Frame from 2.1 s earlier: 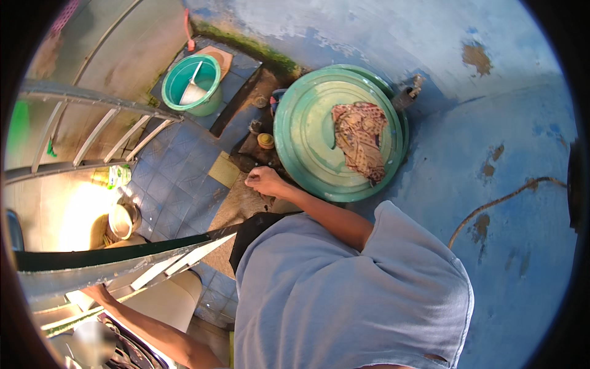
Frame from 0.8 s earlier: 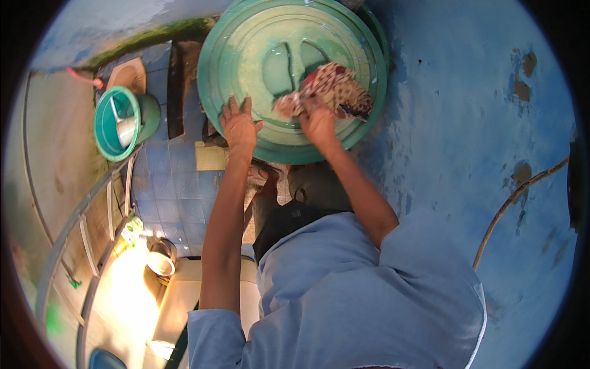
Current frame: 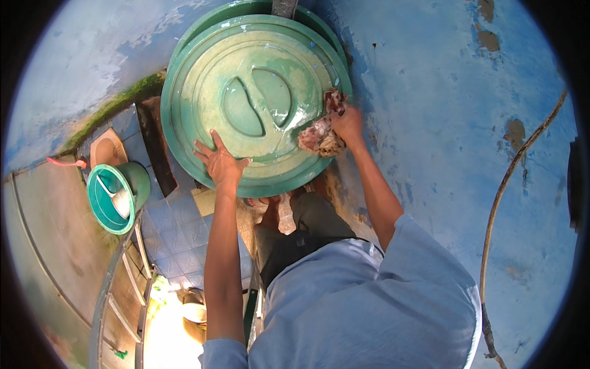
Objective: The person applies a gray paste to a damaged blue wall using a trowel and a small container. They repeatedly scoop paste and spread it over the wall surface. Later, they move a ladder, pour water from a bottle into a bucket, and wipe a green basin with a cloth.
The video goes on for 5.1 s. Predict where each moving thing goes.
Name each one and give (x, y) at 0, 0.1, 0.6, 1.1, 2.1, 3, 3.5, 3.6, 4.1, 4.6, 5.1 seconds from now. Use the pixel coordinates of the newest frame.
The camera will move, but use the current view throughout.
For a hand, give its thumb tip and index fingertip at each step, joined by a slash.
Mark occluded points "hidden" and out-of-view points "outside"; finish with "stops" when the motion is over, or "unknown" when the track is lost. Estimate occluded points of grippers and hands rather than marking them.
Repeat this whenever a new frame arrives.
patterned beige cloth: (323, 131) (325, 118) (328, 123) (324, 118) (311, 89) (306, 80) (306, 74) (300, 80) (292, 74) (287, 72) (285, 52)
right hand: (331, 107)/(338, 101) (333, 93)/(337, 87) (334, 95)/(340, 97) (331, 97)/(337, 95) (296, 55)/(295, 43) (268, 53)/(265, 49) (265, 50)/(265, 46) (261, 43)/(263, 38) (259, 32)/(255, 25) (255, 27)/(255, 24) (228, 26)/(225, 25)

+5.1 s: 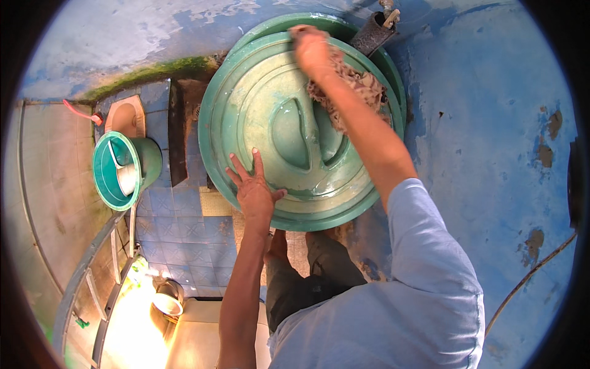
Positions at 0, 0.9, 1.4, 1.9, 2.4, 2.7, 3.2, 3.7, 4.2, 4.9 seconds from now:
patterned beige cloth: (354, 89) (320, 81) (307, 80) (307, 81) (335, 88) (331, 113) (324, 122) (354, 173) (353, 158) (349, 148)
left hand: (281, 197)/(254, 150) (281, 197)/(254, 150) (283, 196)/(255, 150) (283, 196)/(254, 149) (282, 195)/(252, 149) (269, 193)/(226, 173) (244, 201)/(237, 205) (248, 196)/(217, 191) (287, 202)/(253, 156) (287, 202)/(252, 158)
right hand: (301, 38)/(298, 34) (236, 75)/(226, 70) (235, 94)/(229, 85) (234, 103)/(228, 97) (302, 88)/(306, 70) (346, 98)/(347, 86) (320, 141)/(327, 121) (347, 188)/(356, 173) (364, 143)/(366, 135) (359, 129)/(360, 126)

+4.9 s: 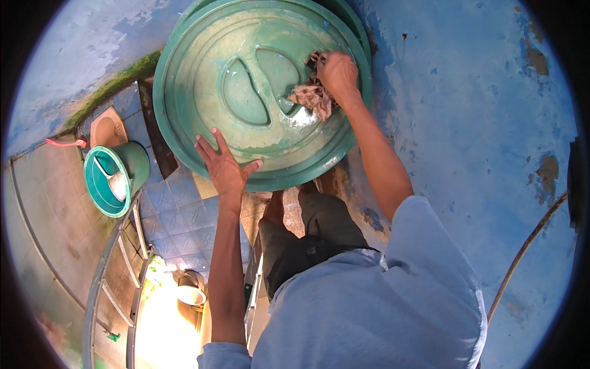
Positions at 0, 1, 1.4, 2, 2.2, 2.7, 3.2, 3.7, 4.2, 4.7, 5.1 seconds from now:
patterned beige cloth: (313, 94) (324, 123) (323, 126) (319, 121) (338, 117) (357, 13) (358, 17) (374, 8) (356, 34) outside (230, 15)
left hand: (260, 164)/(212, 128) (261, 160)/(213, 125) (259, 159)/(210, 135) (316, 129)/(307, 116) (326, 122)/(309, 109) (244, 150)/(204, 122) (246, 151)/(206, 121) (245, 149)/(205, 120) (249, 148)/(209, 120) stops
right hand: (319, 72)/(321, 70) (336, 98)/(344, 92) (330, 121)/(344, 99) (322, 122)/(326, 97) (341, 95)/(342, 81) outside (348, 2)/outside (352, 9)/(350, 5) (344, 14)/(341, 8) outside outside

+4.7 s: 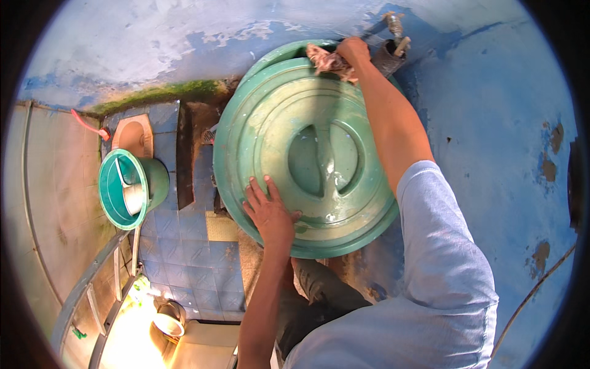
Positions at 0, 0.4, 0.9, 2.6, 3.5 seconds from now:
patterned beige cloth: (330, 63) (299, 74) (298, 75) (244, 81) (250, 103)
right hand: (337, 45)/(345, 48) (306, 49)/(313, 48) (293, 48)/(296, 46) (247, 80)/(248, 75) (215, 118)/(209, 112)

